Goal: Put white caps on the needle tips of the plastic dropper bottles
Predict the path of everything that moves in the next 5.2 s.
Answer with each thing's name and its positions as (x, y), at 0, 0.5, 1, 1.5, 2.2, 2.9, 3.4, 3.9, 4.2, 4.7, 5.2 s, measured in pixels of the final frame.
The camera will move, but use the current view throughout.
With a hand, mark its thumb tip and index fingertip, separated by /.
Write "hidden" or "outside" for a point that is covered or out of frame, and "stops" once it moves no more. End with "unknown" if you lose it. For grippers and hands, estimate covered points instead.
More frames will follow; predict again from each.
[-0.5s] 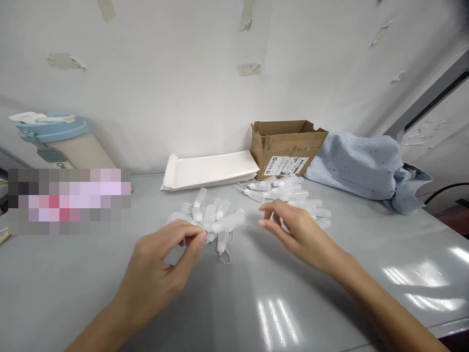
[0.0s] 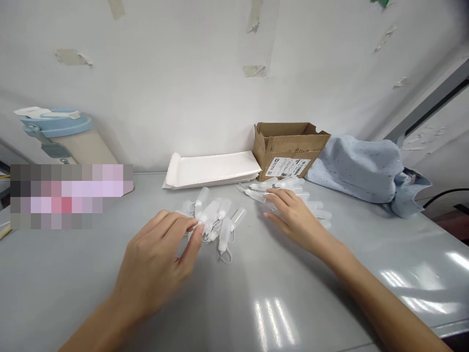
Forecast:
translucent dropper bottle with tethered white cap: hidden (262, 206) (255, 225) (247, 233) (243, 242) (242, 247) (244, 244) (243, 253) (244, 252) (213, 211) (182, 217)
left hand: (198, 229)/(197, 232) (200, 229)/(201, 231) (210, 241)/(218, 222) (214, 243)/(221, 256) (215, 237)/(218, 257) (216, 245)/(217, 264) (214, 238)/(217, 257) (221, 250)/(221, 266) (223, 251)/(221, 270) (184, 219)/(186, 235) (195, 242)/(192, 254)
right hand: (268, 211)/(262, 198) (261, 210)/(260, 214) (260, 231)/(255, 219) (255, 239)/(245, 228) (252, 248)/(240, 237) (257, 252)/(240, 243) (258, 253)/(242, 240) (257, 258)/(241, 248) (259, 255)/(240, 247) (254, 231)/(246, 208) (253, 209)/(255, 198)

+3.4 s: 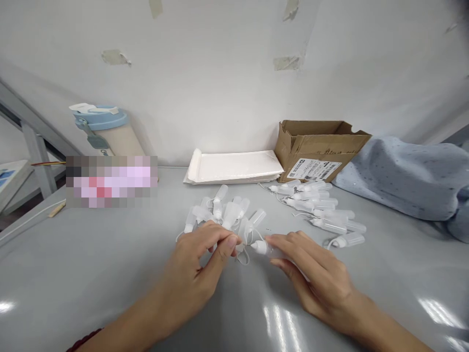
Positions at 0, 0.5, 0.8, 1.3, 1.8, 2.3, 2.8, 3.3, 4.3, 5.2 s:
translucent dropper bottle with tethered white cap: (268, 249) (266, 260) (267, 259) (237, 211) (203, 213) (198, 216) stops
translucent dropper bottle with tethered white cap: hidden hidden hidden hidden hidden (284, 197) (286, 203) (268, 232) (270, 240) (271, 250)
left hand: (235, 238)/(237, 258) (242, 252)/(241, 269) (244, 253)/(241, 273) (208, 216)/(208, 232) (214, 239)/(210, 251) (214, 240)/(205, 262) (222, 242)/(216, 261) (232, 247)/(243, 227) (233, 253)/(241, 252) (234, 249)/(243, 255)
right hand: (281, 260)/(266, 245) (280, 266)/(265, 253) (284, 264)/(264, 252) (276, 236)/(268, 211) (273, 211)/(275, 201) (282, 203)/(277, 195) (282, 205)/(278, 200) (268, 235)/(259, 226) (272, 241)/(260, 235) (271, 252)/(258, 242)

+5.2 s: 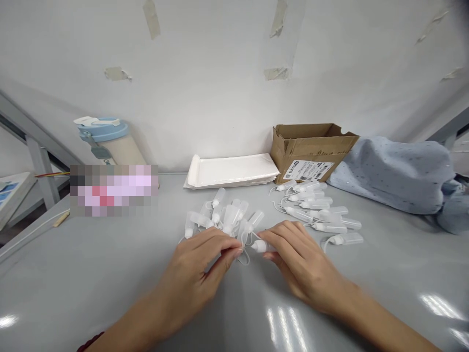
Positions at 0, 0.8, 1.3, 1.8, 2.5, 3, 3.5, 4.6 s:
translucent dropper bottle with tethered white cap: (268, 247) (266, 250) (266, 251) (265, 251) (262, 256) (227, 207) (229, 219) (229, 219)
translucent dropper bottle with tethered white cap: (298, 213) (298, 213) (298, 213) (298, 213) (298, 213) (297, 215) (297, 217) (265, 245)
left hand: (234, 248)/(243, 253) (236, 253)/(246, 256) (237, 254)/(248, 255) (239, 254)/(247, 259) (240, 258)/(248, 266) (213, 224)/(216, 232) (217, 231)/(218, 244) (233, 245)/(241, 251)
right hand: (268, 249)/(256, 241) (269, 251)/(257, 247) (269, 249)/(258, 249) (268, 250)/(257, 247) (268, 256)/(253, 255) (287, 218)/(281, 208) (302, 215)/(290, 216) (274, 255)/(256, 240)

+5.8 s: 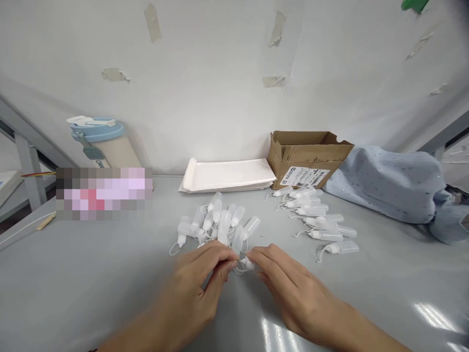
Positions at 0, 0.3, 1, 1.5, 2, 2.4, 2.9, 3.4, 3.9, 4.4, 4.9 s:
left hand: (230, 260)/(239, 268) (232, 262)/(238, 259) (237, 255)/(235, 281) (237, 255)/(234, 277) (239, 260)/(239, 278) (231, 251)/(239, 270) (235, 262)/(239, 280) (230, 262)/(240, 259) (230, 264)/(241, 259) (230, 272)/(245, 273) (229, 265)/(244, 262)
right hand: (273, 275)/(246, 258) (266, 278)/(241, 259) (267, 274)/(244, 257) (267, 278)/(245, 259) (269, 277)/(245, 260) (267, 279)/(246, 260) (265, 280)/(246, 262) (267, 278)/(250, 261) (267, 277)/(250, 260) (266, 284)/(247, 267) (265, 276)/(247, 261)

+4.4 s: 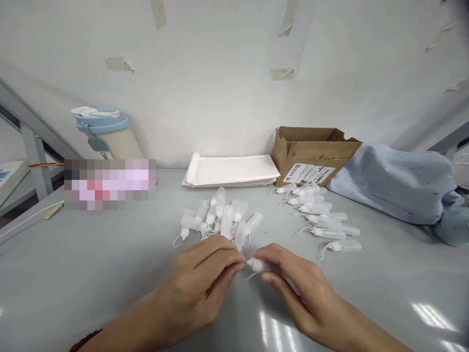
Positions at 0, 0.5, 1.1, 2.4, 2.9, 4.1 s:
translucent dropper bottle with tethered white cap: (265, 266) (265, 260) (248, 224) (229, 221) stops
translucent dropper bottle with tethered white cap: hidden hidden hidden (284, 212) (270, 241) (267, 251)
left hand: (233, 265)/(249, 267) (232, 259)/(247, 255) (218, 236)/(224, 239) (222, 236)/(227, 236) (229, 243)/(236, 246) (234, 247)/(241, 259)
right hand: (269, 278)/(251, 261) (268, 270)/(251, 255) (275, 236)/(269, 218) (287, 218)/(277, 208) (273, 248)/(259, 236) (272, 258)/(255, 244)

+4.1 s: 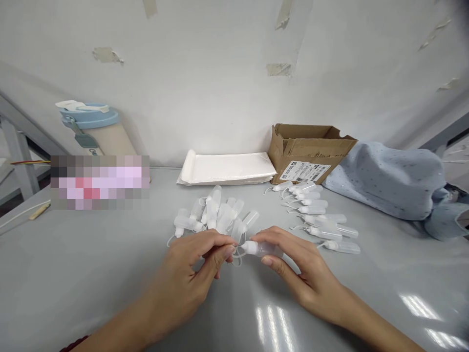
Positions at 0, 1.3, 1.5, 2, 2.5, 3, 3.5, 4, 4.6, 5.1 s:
translucent dropper bottle with tethered white cap: (262, 249) (260, 256) (260, 255) (259, 256) (259, 255) (261, 255) (264, 256) (264, 254) (255, 239) (203, 187)
left hand: (228, 246)/(236, 257) (229, 259)/(242, 262) (229, 259)/(242, 259) (230, 257)/(239, 262) (231, 257)/(240, 247) (231, 257)/(237, 264) (232, 256)/(230, 274) (234, 262)/(231, 280) (223, 243)/(223, 262) (172, 207)/(180, 213)
right hand: (267, 256)/(250, 242) (267, 262)/(246, 249) (265, 262)/(247, 249) (266, 264)/(247, 251) (266, 261)/(250, 249) (268, 264)/(250, 248) (263, 258)/(254, 254) (265, 259)/(255, 250) (272, 243)/(264, 233) (293, 221)/(286, 220)

